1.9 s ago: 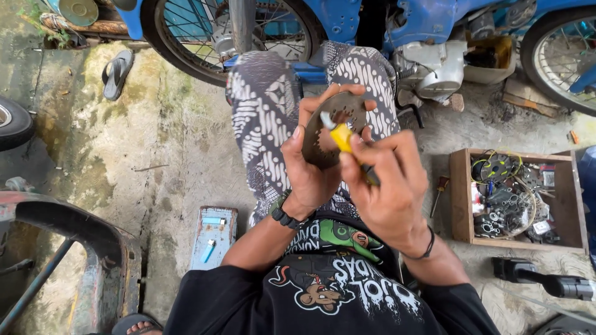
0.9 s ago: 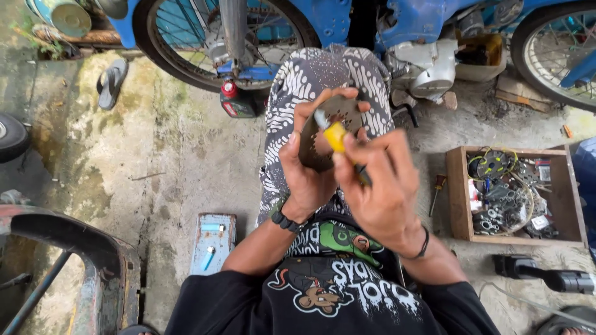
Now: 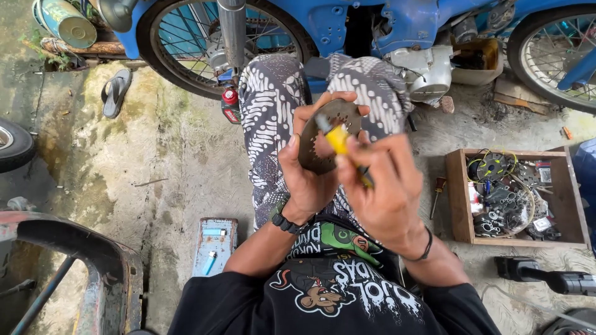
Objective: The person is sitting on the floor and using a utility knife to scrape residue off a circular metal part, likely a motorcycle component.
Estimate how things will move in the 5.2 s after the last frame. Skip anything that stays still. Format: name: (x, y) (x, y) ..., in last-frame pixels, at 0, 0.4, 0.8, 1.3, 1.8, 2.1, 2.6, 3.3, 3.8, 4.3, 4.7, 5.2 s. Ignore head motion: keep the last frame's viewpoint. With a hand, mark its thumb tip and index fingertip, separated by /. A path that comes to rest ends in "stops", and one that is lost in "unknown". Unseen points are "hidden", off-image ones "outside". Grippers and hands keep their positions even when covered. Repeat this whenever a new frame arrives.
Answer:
yellow utility knife: (342, 146) (342, 148) (336, 151) (334, 158) (333, 160) (333, 156) (338, 149) (332, 155) (332, 165) (330, 166) (345, 148) (337, 158)
left hand: (295, 139)/(328, 117) (293, 137)/(324, 110) (293, 131)/(331, 99) (301, 124)/(339, 97) (299, 125)/(342, 95) (295, 124)/(336, 93) (296, 127)/(335, 98) (298, 123)/(339, 89) (298, 136)/(338, 108) (296, 133)/(334, 109) (295, 141)/(331, 113) (299, 132)/(335, 108)
right hand: (341, 155)/(351, 148) (341, 158)/(350, 148) (337, 159)/(346, 156) (335, 168)/(345, 158) (338, 167)/(343, 160) (336, 166)/(346, 159) (339, 158)/(350, 151) (335, 162)/(342, 156) (335, 175)/(343, 163) (335, 174)/(339, 165) (346, 157)/(353, 149) (335, 167)/(348, 165)

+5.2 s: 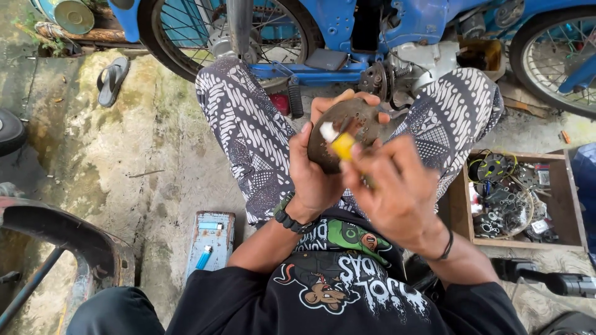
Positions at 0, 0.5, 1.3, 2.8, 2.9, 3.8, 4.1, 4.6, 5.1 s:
round toothed metal clutch plate: (343, 135) (341, 133) (338, 132) (330, 134) (331, 139) (342, 130) (340, 125) (337, 122) (332, 128)
yellow utility knife: (347, 151) (346, 149) (345, 152) (352, 139) (347, 150) (392, 124) (388, 123) (364, 134) (340, 147)
left hand: (311, 123)/(349, 99) (308, 125)/(338, 110) (304, 130)/(335, 98) (296, 137)/(329, 110) (295, 140)/(331, 102) (310, 148)/(339, 91) (302, 131)/(349, 82) (300, 117)/(349, 79) (300, 133)/(335, 87)
right hand: (346, 160)/(359, 158) (345, 159)/(355, 152) (345, 162)/(355, 155) (348, 146)/(362, 142) (345, 152)/(359, 150) (363, 126)/(380, 106) (366, 119)/(383, 107) (351, 139)/(362, 110) (340, 154)/(343, 142)

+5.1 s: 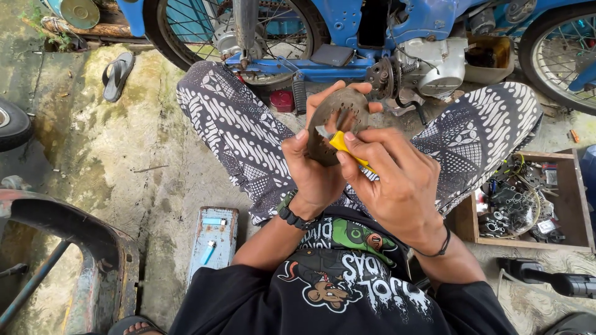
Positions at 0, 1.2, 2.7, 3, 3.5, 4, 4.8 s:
left hand: (305, 131)/(342, 86) (304, 125)/(333, 106) (305, 125)/(341, 95) (304, 128)/(339, 103) (303, 128)/(342, 101) (304, 131)/(337, 111) (302, 127)/(335, 111)
right hand: (345, 153)/(349, 141) (339, 157)/(344, 143) (346, 148)/(357, 145) (347, 143)/(358, 138) (346, 148)/(357, 146) (340, 158)/(350, 153) (338, 161)/(348, 152)

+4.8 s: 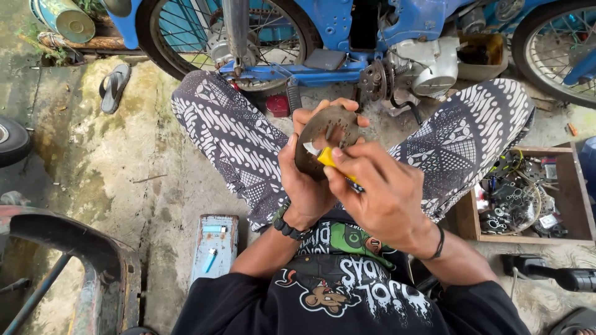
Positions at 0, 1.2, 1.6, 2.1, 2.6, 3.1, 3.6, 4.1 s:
yellow utility knife: (332, 161) (328, 158) (331, 156) (327, 166) (327, 165) (328, 163) (334, 151) (337, 146)
left hand: (294, 135)/(326, 119) (293, 133)/(323, 116) (296, 137)/(326, 117) (293, 140)/(321, 132) stops
right hand: (331, 167)/(341, 158) (327, 165)/(337, 156) (331, 163)/(338, 153) (330, 174)/(338, 164) (328, 172)/(335, 162) (327, 168)/(338, 160) (332, 156)/(342, 150) (337, 150)/(344, 142)

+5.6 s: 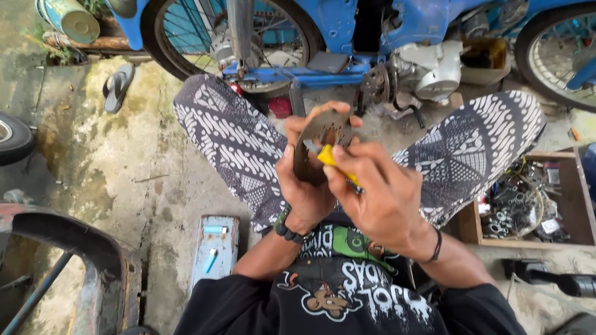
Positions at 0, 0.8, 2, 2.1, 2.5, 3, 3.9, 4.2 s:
round toothed metal clutch plate: (323, 146) (330, 139) (344, 135) (339, 137) (332, 136) (335, 135) (338, 142) (342, 144)
yellow utility knife: (332, 159) (386, 151) (398, 138) (389, 142) (377, 145) (366, 141) (358, 147) (365, 143)
left hand: (291, 146)/(319, 133) (280, 138)/(320, 94) (298, 122)/(357, 96) (300, 123)/(354, 93) (299, 127)/(341, 93) (304, 122)/(346, 93) (313, 135)/(347, 102) (316, 139)/(351, 104)
right hand: (332, 167)/(338, 153) (369, 150)/(382, 127) (375, 133)/(374, 125) (367, 135)/(370, 125) (368, 148)/(377, 135) (353, 145)/(363, 127) (350, 145)/(357, 131) (356, 141)/(365, 128)

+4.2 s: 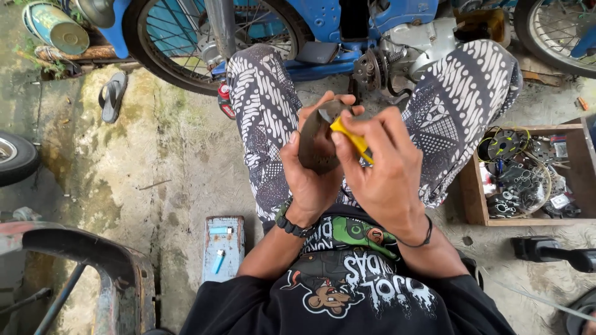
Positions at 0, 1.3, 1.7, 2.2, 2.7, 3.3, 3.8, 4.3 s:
yellow utility knife: (346, 134) (333, 146) (339, 136) (340, 145) (342, 143) (343, 134) (338, 131) (331, 146)
left hand: (298, 135)/(330, 95) (293, 135)/(327, 99) (295, 134)/(327, 99) (290, 138)/(326, 102) (286, 141)/(323, 104) (287, 142)/(323, 109) (292, 146)/(323, 90) (291, 135)/(314, 102)
right hand: (337, 134)/(345, 119) (324, 148)/(331, 135) (330, 137)/(336, 121) (327, 142)/(330, 130) (331, 142)/(337, 134) (335, 134)/(338, 127) (330, 134)/(335, 121) (322, 147)/(328, 135)

